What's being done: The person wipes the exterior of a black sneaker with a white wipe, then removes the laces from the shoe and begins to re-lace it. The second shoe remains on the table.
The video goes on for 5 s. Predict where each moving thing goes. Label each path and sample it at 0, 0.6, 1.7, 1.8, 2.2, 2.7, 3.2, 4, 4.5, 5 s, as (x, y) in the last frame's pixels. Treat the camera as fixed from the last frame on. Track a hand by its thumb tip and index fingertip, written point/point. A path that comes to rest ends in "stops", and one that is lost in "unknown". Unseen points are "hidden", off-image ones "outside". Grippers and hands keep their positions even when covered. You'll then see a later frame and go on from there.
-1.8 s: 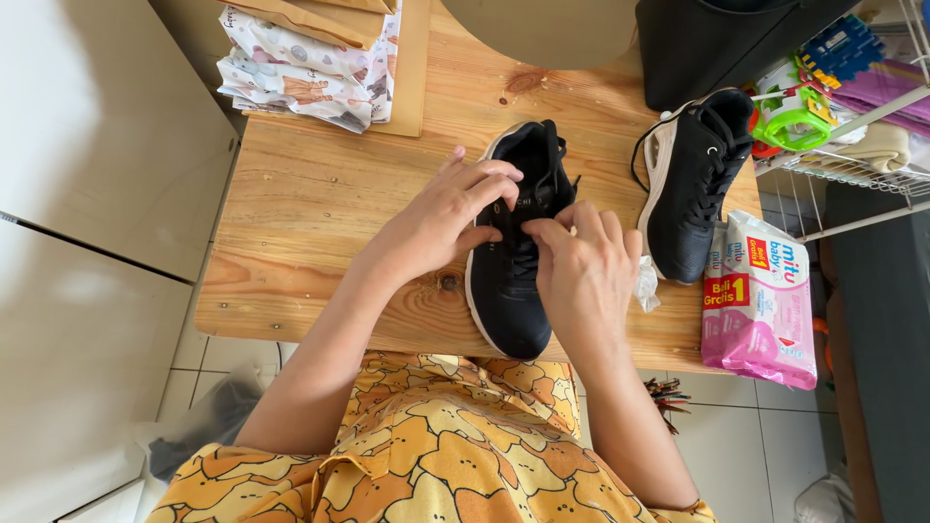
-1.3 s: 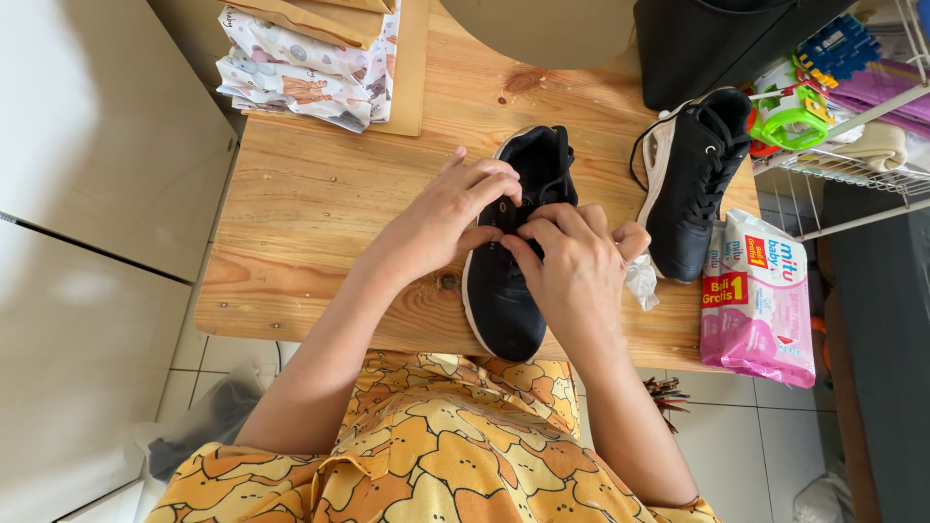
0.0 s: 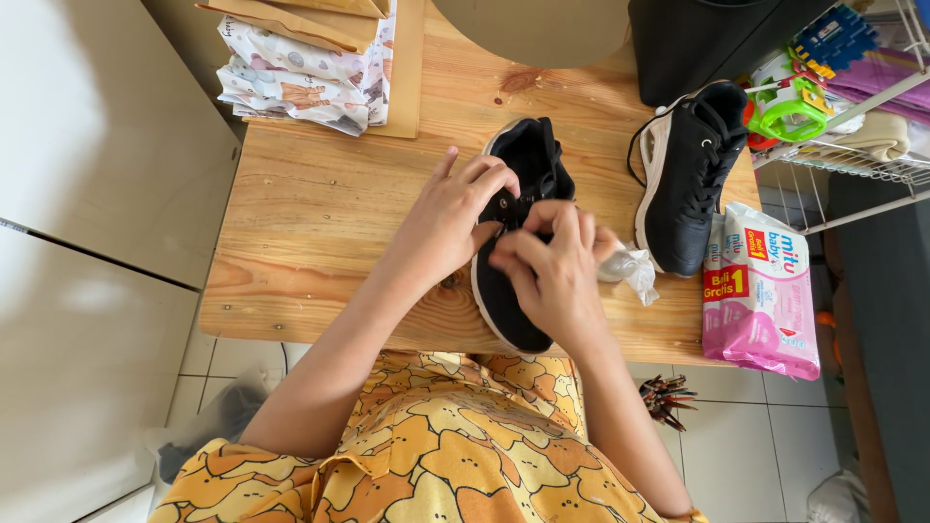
black sneaker with white sole: (516, 237) (516, 226) (512, 218) (514, 217) (516, 230) (519, 237) (516, 237) (507, 234) stops
black shoelace: (506, 240) (501, 262) (495, 280) (461, 314) (523, 243) (543, 252) (550, 243) (546, 269) (548, 267) (545, 258)
left hand: (493, 225)/(507, 190) (491, 222)/(507, 186) (496, 220)/(504, 182) (491, 219)/(502, 180) (510, 198)/(515, 182) (519, 196)/(518, 179) stops
right hand: (497, 254)/(500, 248) (477, 316)/(480, 307) (471, 390)/(485, 388) (477, 357)/(477, 327) (554, 227)/(554, 212) (565, 259)/(572, 262) (562, 234)/(567, 237) (568, 304)/(577, 297) (571, 289)/(582, 287) (547, 231)/(555, 230)

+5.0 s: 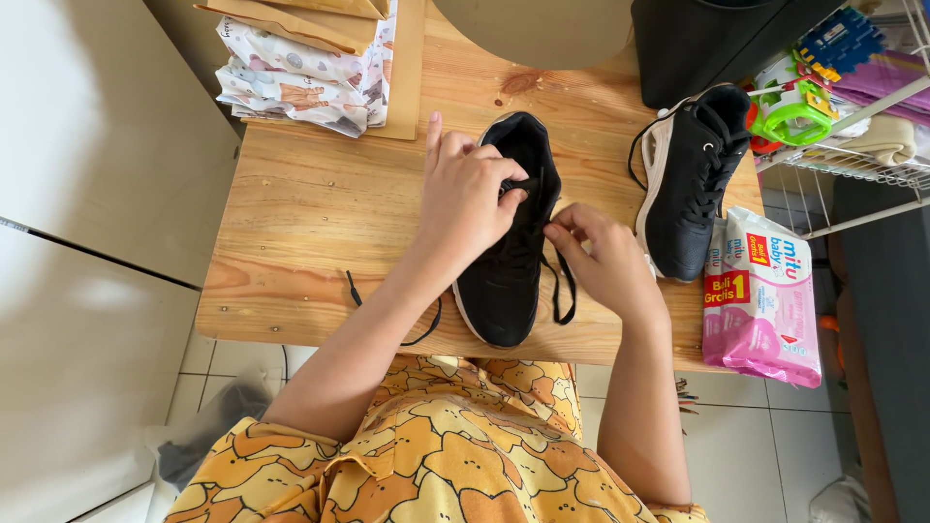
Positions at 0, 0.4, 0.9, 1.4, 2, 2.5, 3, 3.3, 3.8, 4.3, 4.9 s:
black shoelace: (546, 259) (551, 278) (515, 248) (515, 248) (515, 248) (515, 248) (515, 248) (515, 248) (510, 242) (513, 234) (503, 233)
left hand: (519, 194)/(521, 182) (517, 190)/(516, 175) (504, 216)/(496, 196) (465, 221)/(446, 221) (477, 211)/(462, 202) (491, 206)/(496, 213) (518, 219)/(502, 217) (521, 199)/(505, 200) (497, 222)/(496, 221) (520, 239)/(494, 235) (525, 244)/(494, 248)
right hand: (548, 232)/(556, 230) (605, 313)/(614, 307) (533, 227)/(532, 215) (560, 222)/(556, 225) (540, 199)/(555, 189) (553, 195)/(569, 186) (550, 199)/(564, 179) (530, 240)/(530, 219) (514, 223)/(526, 213) (527, 237)/(513, 203) (529, 245)/(517, 210)

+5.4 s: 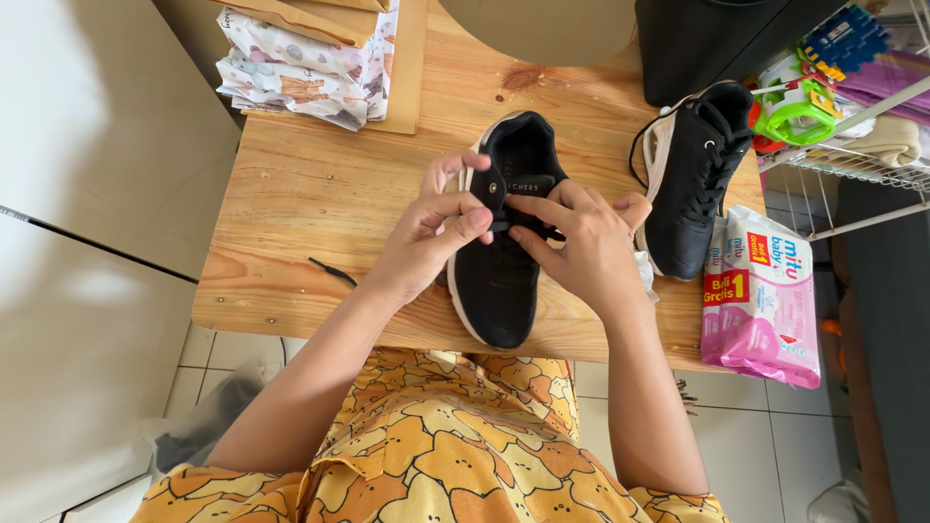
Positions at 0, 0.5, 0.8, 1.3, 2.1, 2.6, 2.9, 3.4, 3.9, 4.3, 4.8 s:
black shoelace: (497, 228) (483, 223) (494, 221) (470, 199) (498, 228) (489, 235) (486, 232) (434, 235) (498, 258) (508, 259) (510, 259)
left hand: (486, 215)/(483, 240) (482, 215)/(464, 225) (493, 212)/(485, 203) (442, 164)/(440, 154) (499, 233)/(493, 215) (495, 228)/(469, 215) (479, 222)/(459, 220) (377, 166)/(365, 178) (500, 196)/(489, 192) (508, 209)/(503, 211) (496, 204)/(503, 216)
right hand: (513, 233)/(512, 202) (504, 240)/(506, 219) (507, 241)/(514, 227) (505, 239)/(510, 218) (499, 241)/(515, 221) (501, 243)/(510, 216) (499, 242)/(508, 214) (505, 243)/(524, 221) (551, 245)/(562, 240) (528, 255)/(535, 242) (536, 258)/(525, 249)

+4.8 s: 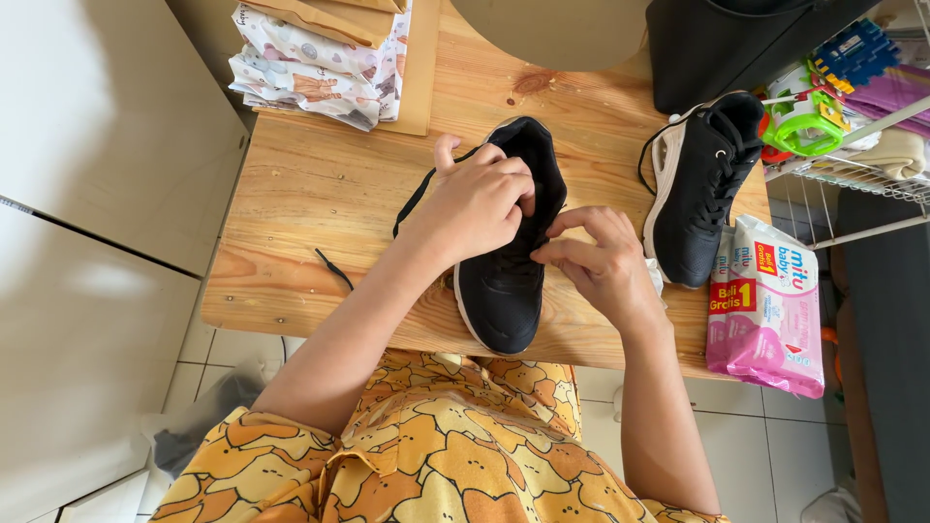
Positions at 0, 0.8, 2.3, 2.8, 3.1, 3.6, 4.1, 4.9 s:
black shoelace: (523, 261) (530, 261) (552, 286) (557, 294) (562, 305) (550, 267) (566, 301) (554, 271)
left hand: (508, 206)/(515, 218) (508, 199)/(515, 217) (510, 199)/(516, 215) (514, 200)/(521, 212) (530, 205)/(534, 197) (514, 207)/(515, 199) (505, 208)/(495, 200) (481, 240)/(486, 215)
right hand: (548, 261)/(538, 252) (546, 254)/(557, 260) (606, 314)/(617, 308) (590, 280)/(596, 275) (611, 289)/(625, 290) (543, 250)/(589, 209) (627, 285)/(639, 278) (567, 252)/(577, 246)

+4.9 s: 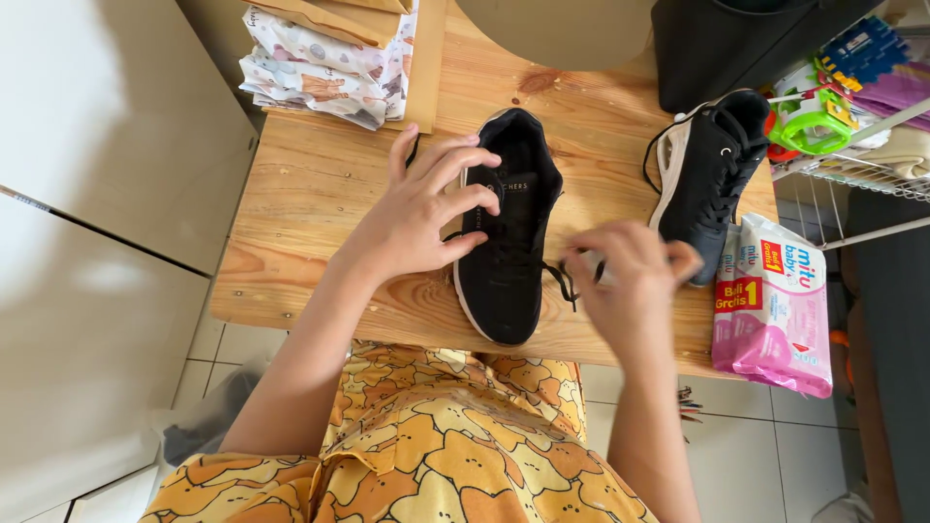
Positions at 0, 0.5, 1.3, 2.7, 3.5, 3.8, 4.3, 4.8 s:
black shoelace: (552, 272) (501, 262) (487, 271) (495, 280) (495, 270) (540, 284) (558, 280) (515, 260)
left hand: (480, 240)/(484, 215) (488, 237)/(503, 219) (498, 220)/(504, 206) (503, 218)/(500, 192) (508, 219)/(501, 193) (509, 215)/(499, 191) (509, 226)/(495, 200) (472, 258)/(484, 243)
right hand: (565, 252)/(575, 246) (500, 259)/(509, 253) (491, 298)/(492, 294) (517, 363)/(520, 354) (480, 325)/(503, 327) (569, 454)/(597, 448) (618, 321)/(631, 300) (515, 278)/(516, 256)

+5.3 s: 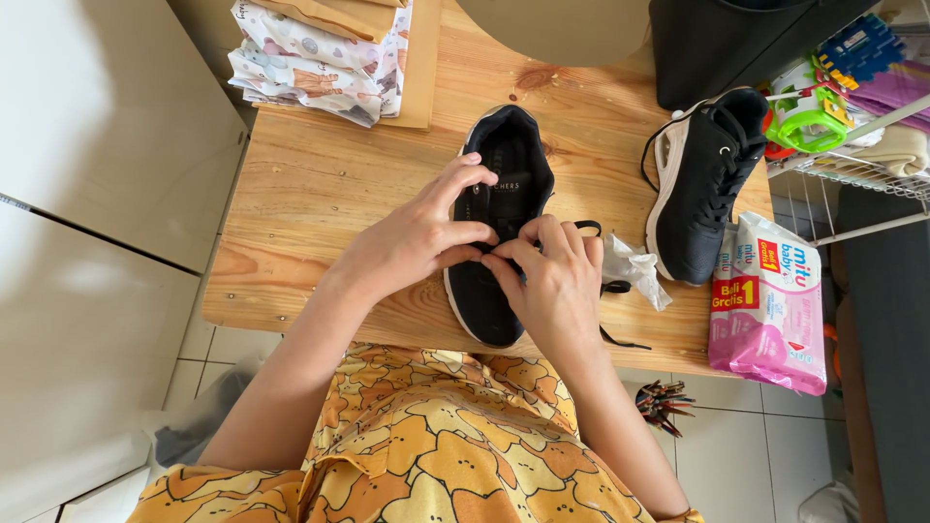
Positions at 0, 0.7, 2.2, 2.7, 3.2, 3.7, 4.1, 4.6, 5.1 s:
black sneaker with white sole: (497, 228) (506, 236) (507, 226) (511, 217) (509, 219) (511, 214) (508, 215) (512, 230) (513, 232)
black shoelace: (490, 256) (498, 265) (494, 252) (491, 317) (485, 314) (505, 326) (495, 287) (530, 282) (536, 278)
left hand: (477, 258)/(488, 241) (479, 267)/(503, 249) (480, 258)/(513, 228) (486, 250)/(515, 224) (487, 251)/(513, 226) (484, 240)/(509, 221) (511, 214)/(525, 209) (505, 218)/(524, 206) (511, 216)/(545, 199)
right hand: (490, 260)/(502, 251) (487, 277)/(505, 264) (485, 265)/(500, 266) (486, 295)/(514, 295) (480, 401)/(500, 393) (552, 393)/(561, 379) (547, 255)/(545, 242) (546, 264)/(551, 270) (535, 253)/(559, 262)

